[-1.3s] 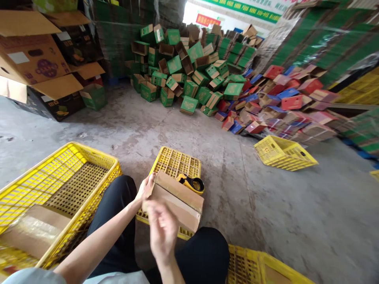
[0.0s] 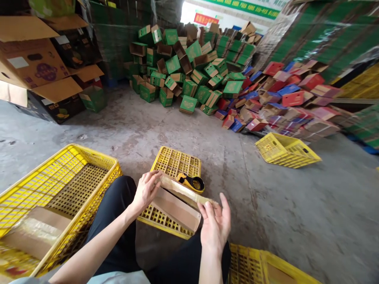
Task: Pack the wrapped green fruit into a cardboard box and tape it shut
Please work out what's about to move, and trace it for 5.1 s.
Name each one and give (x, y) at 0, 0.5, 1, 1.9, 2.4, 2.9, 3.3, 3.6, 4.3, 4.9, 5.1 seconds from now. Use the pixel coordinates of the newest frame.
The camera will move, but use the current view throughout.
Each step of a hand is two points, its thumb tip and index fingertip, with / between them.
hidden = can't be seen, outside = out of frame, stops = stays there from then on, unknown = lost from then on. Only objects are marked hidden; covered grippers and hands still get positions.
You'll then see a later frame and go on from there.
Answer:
small brown cardboard box: (175, 205) (173, 202) (173, 203) (176, 199) (175, 200) (174, 202) (173, 203) (173, 202) (183, 207) (175, 201) (175, 202)
strip of clear yellowish tape: (182, 189) outside outside hidden hidden hidden hidden hidden hidden hidden hidden
left hand: (158, 183)/(161, 175) (159, 191)/(159, 179) (159, 192)/(159, 180) (158, 183)/(154, 172) (158, 185)/(156, 178) (159, 184)/(156, 178) (159, 185)/(157, 182) unknown
right hand: (208, 202)/(218, 195) outside outside (195, 203)/(204, 201) (195, 201)/(203, 198) (195, 204)/(201, 203) (195, 205)/(198, 202) (195, 205)/(198, 202) (200, 216)/(208, 206) (196, 203)/(201, 200) (197, 204)/(201, 201)

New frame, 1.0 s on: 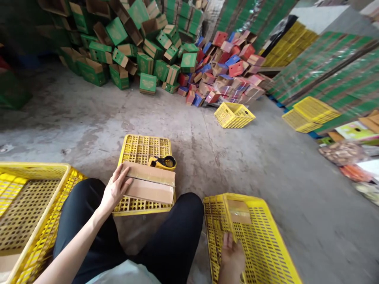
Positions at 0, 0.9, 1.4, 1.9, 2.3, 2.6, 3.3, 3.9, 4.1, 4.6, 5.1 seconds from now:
small brown cardboard box: (149, 184) (150, 180) (150, 181) (150, 182) (149, 184) (150, 183) (158, 184) (150, 181) stops
left hand: (131, 179)/(129, 168) (128, 171)/(122, 161) (128, 173)/(125, 167) (128, 171)/(126, 167) (129, 173)/(128, 170) unknown
right hand: (240, 235)/(237, 240) (168, 177)/(177, 172) (168, 175)/(177, 170) (169, 177)/(175, 174) (169, 178)/(172, 175) (169, 178)/(173, 175) (174, 186)/(182, 175) (169, 176)/(175, 172) (170, 177)/(175, 173) (157, 187)/(172, 167) (155, 200)/(151, 170)

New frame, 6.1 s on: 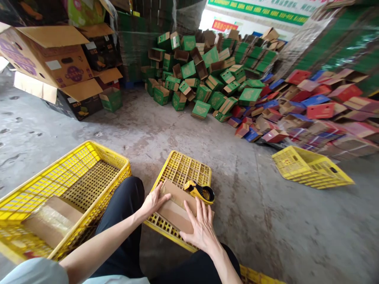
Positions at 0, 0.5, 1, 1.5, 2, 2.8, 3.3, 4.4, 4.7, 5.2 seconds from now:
small brown cardboard box: (181, 209) (183, 213) (182, 220) (178, 214) (179, 213) (177, 213) (183, 220) (181, 218) (178, 220) (171, 219)
yellow tape dispenser: (200, 192) (200, 192) (200, 192) (200, 192) (200, 192) (200, 192) (200, 192) (206, 188) (185, 209) (178, 206)
right hand: (184, 231)/(185, 200) (206, 222)/(215, 219) (204, 230)/(215, 224) (176, 237)/(186, 202) (177, 232)/(180, 201) (179, 230)/(191, 200) unknown

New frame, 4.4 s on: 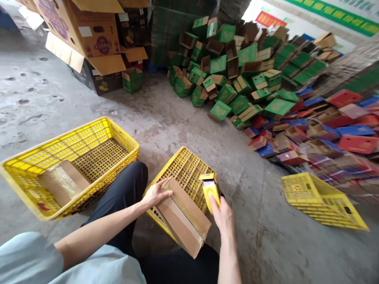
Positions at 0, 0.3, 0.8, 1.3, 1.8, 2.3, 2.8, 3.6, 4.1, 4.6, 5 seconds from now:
small brown cardboard box: (182, 216) (178, 216) (173, 214) (164, 215) stops
yellow tape dispenser: (211, 193) (189, 209) (183, 204) (183, 205) (182, 204) (180, 202) (179, 202) (179, 203) (181, 207) stops
left hand: (172, 192)/(168, 179) (173, 192)/(168, 178) (170, 184)/(166, 174) (173, 183)/(170, 188) (174, 187)/(172, 186) (172, 188)/(171, 184) (169, 186)/(169, 184) (170, 185)/(170, 183) (166, 180)/(166, 176) (156, 169)/(154, 167) (158, 172)/(155, 173)
right hand: (211, 197)/(211, 201) (196, 203)/(189, 207) (187, 203)/(186, 211) (189, 205)/(186, 211) (186, 204)/(184, 208) (184, 202)/(185, 214) (182, 201)/(185, 218) (180, 196)/(183, 212) (182, 200)/(186, 217) (181, 201)/(188, 218) (180, 203)/(186, 218)

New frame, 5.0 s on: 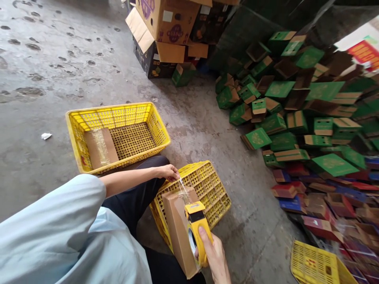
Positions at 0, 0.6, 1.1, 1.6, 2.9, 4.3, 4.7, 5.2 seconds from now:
small brown cardboard box: (184, 230) (184, 230) (186, 231) (191, 235) (193, 239) (197, 242) (198, 244) (200, 244)
yellow tape dispenser: (199, 232) (199, 233) (199, 234) (198, 234) (196, 236) (199, 246) stops
left hand: (182, 180)/(178, 178) (184, 191)/(179, 189) (177, 193)/(181, 181) (184, 194)/(186, 190) (167, 213)/(196, 195) (171, 215)/(196, 198) (169, 215)/(196, 199) (168, 220)/(192, 212)
right hand: (200, 226)/(197, 242) (202, 229)/(198, 244) (203, 230)/(198, 245) (204, 230)/(197, 240) (197, 228)/(194, 240) (200, 234)/(198, 252) (198, 231)/(197, 250) (197, 230)/(196, 248)

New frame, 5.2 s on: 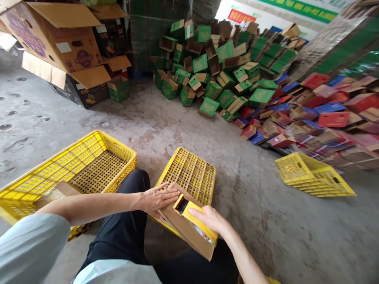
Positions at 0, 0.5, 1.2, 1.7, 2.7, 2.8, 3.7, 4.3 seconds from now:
yellow tape dispenser: (195, 219) (196, 222) (209, 232) (208, 233) (217, 241) (215, 241) (214, 240) (216, 243)
left hand: (165, 221)/(180, 198) (168, 222)/(179, 200) (168, 221)/(179, 200) (175, 233)/(185, 202) (177, 231)/(195, 200) (177, 231)/(195, 200) (172, 228)/(187, 206) (189, 240)/(203, 206)
right hand: (188, 209)/(196, 224) (190, 211)/(197, 228) (203, 225)/(208, 239) (202, 224)/(207, 238) (211, 232)/(215, 245) (211, 233)/(214, 245) (206, 228)/(214, 247) (208, 230)/(215, 247)

